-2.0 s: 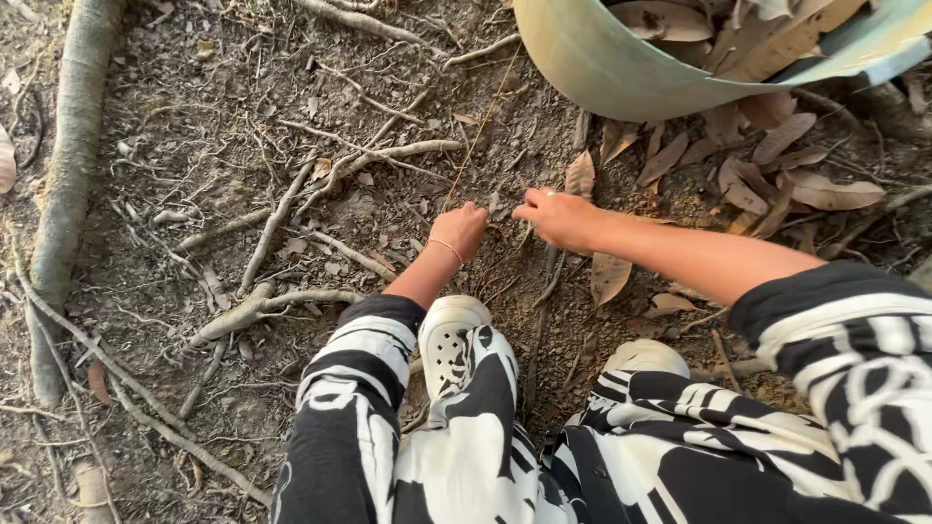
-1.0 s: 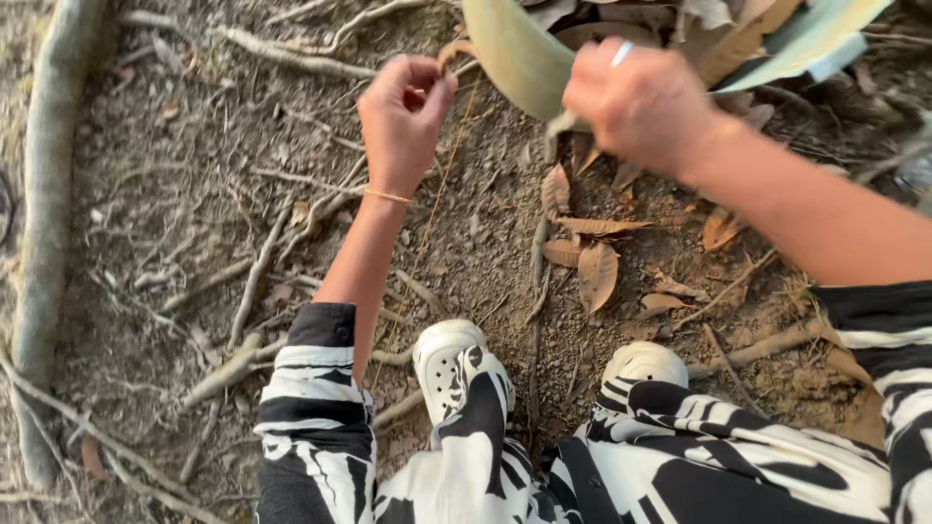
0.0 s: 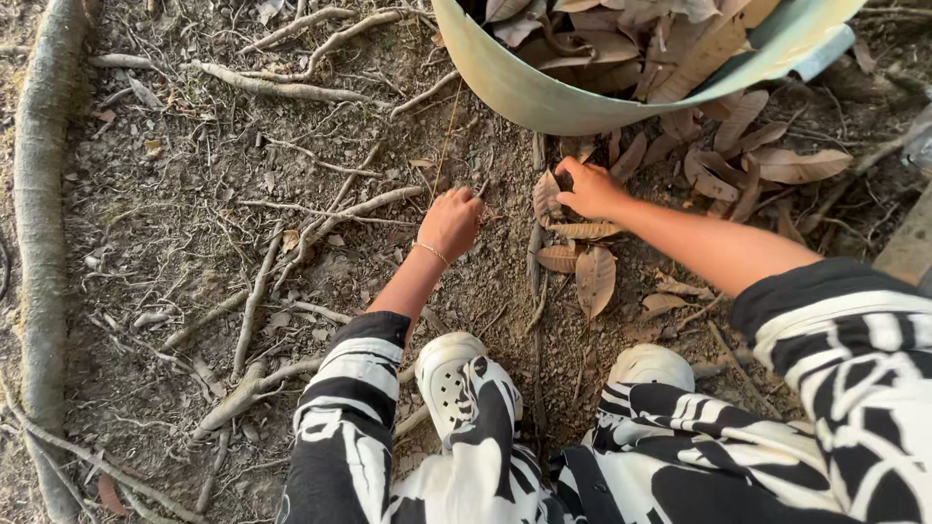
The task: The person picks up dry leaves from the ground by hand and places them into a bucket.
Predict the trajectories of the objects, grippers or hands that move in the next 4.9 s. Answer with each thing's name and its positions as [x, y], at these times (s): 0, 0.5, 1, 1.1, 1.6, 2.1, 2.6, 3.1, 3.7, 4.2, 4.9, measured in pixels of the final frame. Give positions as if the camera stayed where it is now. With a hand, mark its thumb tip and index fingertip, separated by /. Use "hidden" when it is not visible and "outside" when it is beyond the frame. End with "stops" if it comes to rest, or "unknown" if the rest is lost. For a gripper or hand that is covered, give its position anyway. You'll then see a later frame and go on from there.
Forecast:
ribbed pinkish-brown leaf: [546, 196] [532, 203] [632, 43] outside hidden hidden hidden hidden hidden hidden hidden
long narrow brown leaf: [585, 230] [585, 230] [585, 230] [585, 230] [585, 230] [599, 209] hidden hidden hidden hidden hidden
broad oval brown leaf: [594, 281] [594, 281] [594, 281] [594, 281] [594, 281] [594, 281] [594, 281] [586, 276] [750, 22] [647, 2] [647, 2]
small ribbed brown leaf: [558, 259] [558, 259] [558, 259] [558, 259] [558, 259] [558, 259] [561, 257] [555, 261] [598, 234] hidden hidden
left hand: [475, 213]/[476, 210] [461, 222]/[466, 216] [501, 166]/[503, 161] [515, 128]/[516, 126] [594, 159]/[606, 145] [532, 257]/[540, 244] [530, 256]/[536, 244] [525, 267]/[527, 253] [544, 217]/[547, 216] [581, 18]/[580, 14] [508, 223]/[510, 197]
right hand: [559, 202]/[561, 177] [530, 205]/[549, 198] [666, 16]/[658, 10] outside [641, 220]/[635, 205] [636, 235]/[633, 215] [792, 62]/[803, 6] [595, 291]/[624, 289] [752, 75]/[732, 94] [699, 140]/[683, 153] [586, 171]/[585, 175]

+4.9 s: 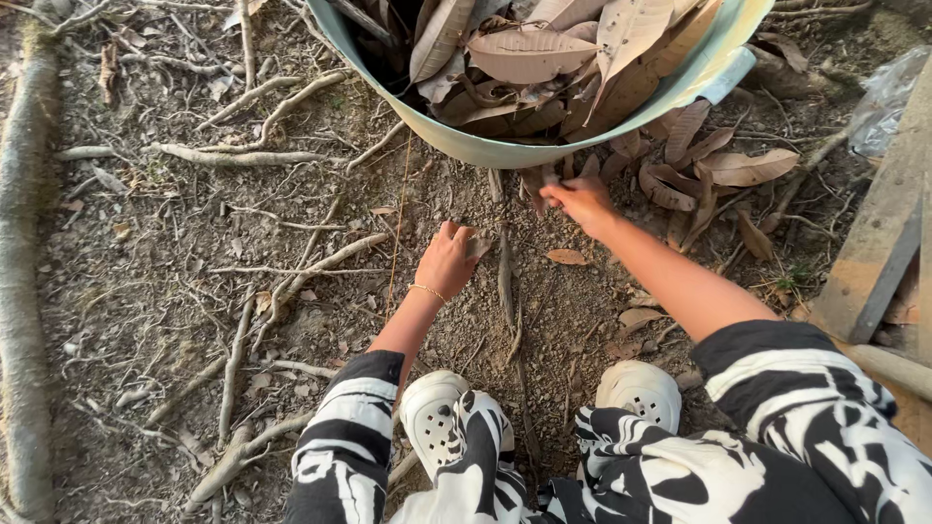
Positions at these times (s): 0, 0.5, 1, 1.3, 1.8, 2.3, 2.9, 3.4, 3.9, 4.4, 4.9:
small grey-brown leaf: [478, 246] [486, 243] [559, 127] [548, 107] [529, 72] stops
pointed tan leaf: [534, 186] [583, 226] hidden hidden hidden hidden hidden hidden hidden hidden hidden
twisted pale leaf: [656, 300] [656, 300] [656, 300] [656, 300] [656, 300] [656, 300] [656, 300] [646, 294] [741, 160] hidden hidden
left hand: [473, 257]/[472, 231] [477, 253]/[475, 242] [538, 163]/[541, 144] [518, 47]/outside [552, 285]/[555, 268] [531, 279]/[553, 256] [607, 108]/[625, 38] [628, 279]/[641, 273] [587, 324]/[624, 330] [593, 350]/[603, 361] [600, 349]/[614, 346]
right hand: [545, 195]/[546, 199] [648, 248]/[630, 254] [708, 138]/[677, 128] [618, 188]/[608, 178] [602, 198]/[592, 198] [701, 147]/[654, 137] [671, 296]/[665, 293] [679, 334]/[657, 310] [742, 219]/[730, 213] [746, 175]/[735, 156] [675, 306]/[645, 295]

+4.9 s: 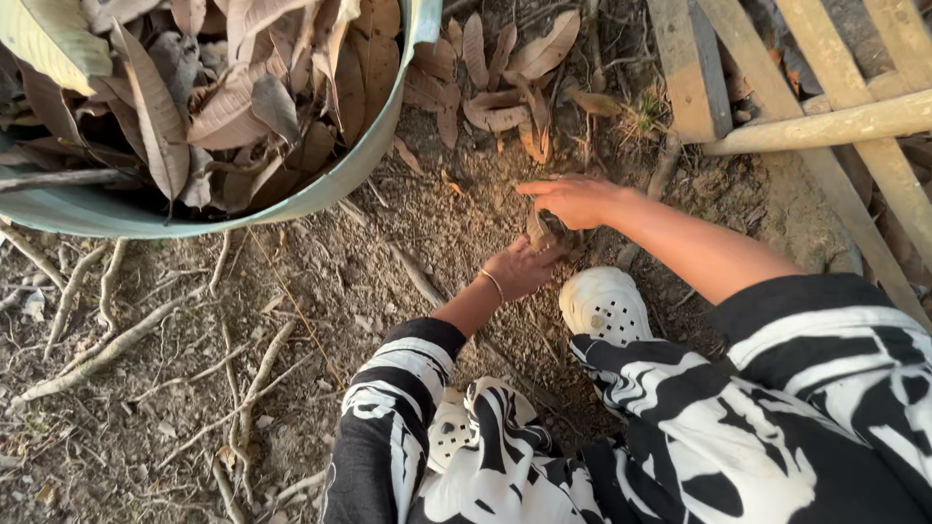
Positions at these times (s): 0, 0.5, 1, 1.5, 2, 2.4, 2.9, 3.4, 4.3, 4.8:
small tan leaf: [536, 226] [514, 135] [477, 171] [477, 171] [478, 157] [468, 136] hidden hidden hidden hidden
curved orange-brown leaf: hidden hidden hidden hidden hidden hidden hidden outside [354, 66] [354, 66]
slender brown leaf: hidden hidden hidden hidden hidden hidden hidden [498, 105] [491, 120] outside
left hand: [542, 278]/[552, 266] [539, 276]/[554, 254] [520, 270]/[538, 242] [479, 229]/[489, 200] [465, 220]/[464, 191] [460, 207]/[461, 172] [369, 138]/[350, 87] [460, 227]/[457, 188] [480, 206]/[481, 160] [391, 152]/[356, 98]
right hand: [572, 201]/[544, 208] [559, 120]/[546, 117] outside [533, 107]/[529, 104] outside [524, 85]/[514, 76] [509, 138]/[499, 121] outside [511, 140]/[512, 98] [511, 31]/[512, 18]

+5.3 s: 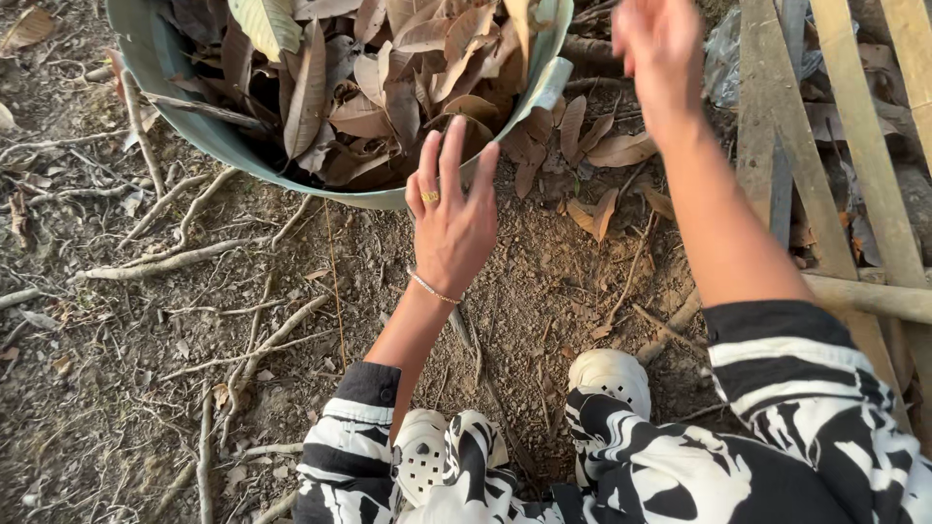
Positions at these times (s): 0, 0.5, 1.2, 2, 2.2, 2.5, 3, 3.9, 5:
long ribbed pinkish leaf: hidden [530, 164] [527, 164] [543, 174] [540, 154] [459, 72] [343, 25] stops
ribbed golden leaf: [593, 214] [571, 213] [610, 176] [549, 35] [558, 48] [528, 50] [466, 52] stops
left hand: [483, 190]/[489, 148] [523, 233]/[534, 189] [538, 214]/[541, 203] [503, 259]/[527, 244] [479, 216]/[508, 191] [411, 138]/[418, 110] [462, 146]/[471, 113] [533, 229]/[542, 189] [558, 153]/[536, 70]
right hand: [617, 29]/[618, 26] [575, 235]/[569, 217] [612, 155]/[615, 152] outside outside [565, 58]/[563, 36] [653, 94]/[655, 90] unknown

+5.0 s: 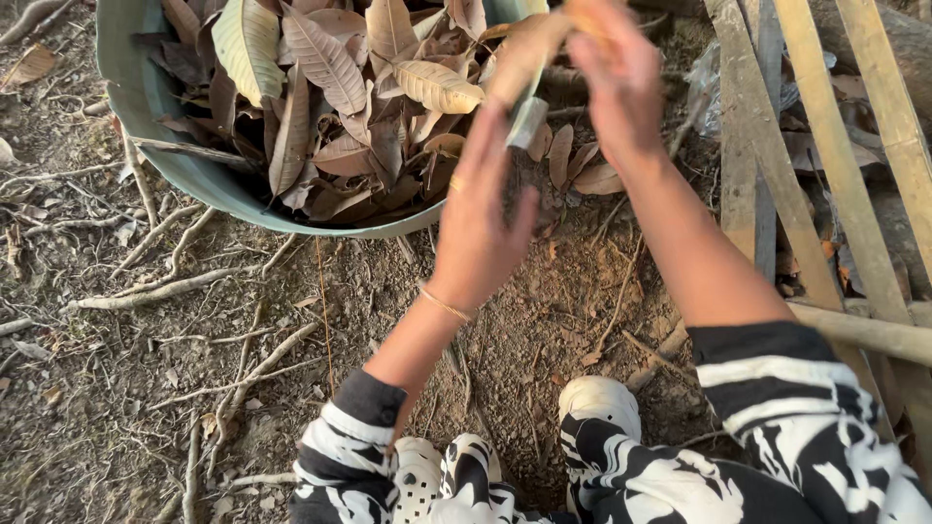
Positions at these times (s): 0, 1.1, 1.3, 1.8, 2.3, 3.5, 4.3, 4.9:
large pale brown leaf: [599, 179] [634, 62] [525, 49] hidden hidden hidden hidden hidden
left hand: [530, 192]/[503, 115] [501, 259]/[489, 219] [517, 250]/[500, 212] [539, 251]/[538, 212] [573, 218]/[563, 171] [382, 217]/[385, 202] [525, 237]/[532, 227] [528, 188]/[552, 160]
right hand: [582, 49]/[582, 3] [627, 79]/[622, 83] [599, 18]/[588, 33] [621, 187]/[630, 162] [603, 181]/[600, 159] [492, 78]/[488, 54] [631, 192]/[628, 173] [603, 183]/[603, 183]

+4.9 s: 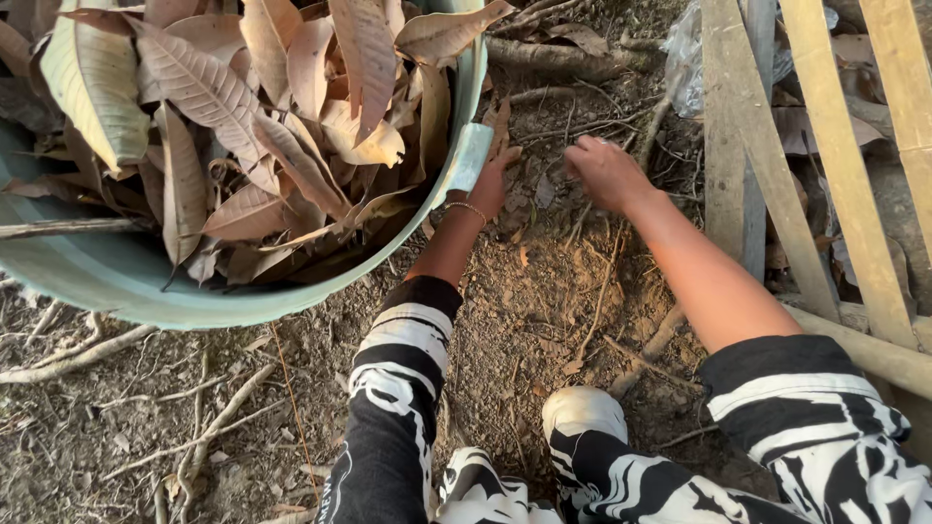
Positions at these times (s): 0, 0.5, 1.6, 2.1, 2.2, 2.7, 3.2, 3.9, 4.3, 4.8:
pale green plastic bucket: [226, 146] [226, 146] [226, 146] [226, 146] [226, 146] [294, 96] [213, 90] outside outside outside
thin tan leaf piece: hidden hidden [468, 210] [460, 224] [359, 172] hidden hidden hidden hidden hidden
dark leaf scrap: hidden hidden [520, 237] [555, 136] [489, 87] hidden hidden hidden hidden hidden
narrow reddish-brown leaf: hidden hidden hidden hidden hidden hidden [422, 178] [422, 178] [319, 65] outside
left hand: [494, 182]/[518, 148] [486, 187]/[484, 163] [465, 272]/[464, 236] [452, 315]/[453, 267] [380, 289]/[363, 230] [194, 298]/outside [195, 263]/[181, 224] [134, 5]/[120, 43] [64, 72]/[65, 102] [148, 230]/[142, 203]
right hand: [577, 173]/[577, 173] [531, 185]/[531, 152] [537, 232]/[514, 222] [546, 150]/[544, 140] [480, 108]/[480, 85] [482, 83]/[504, 68] [428, 43]/outside [409, 120]/[370, 132] [330, 25]/[307, 26] [161, 45]/[160, 30]

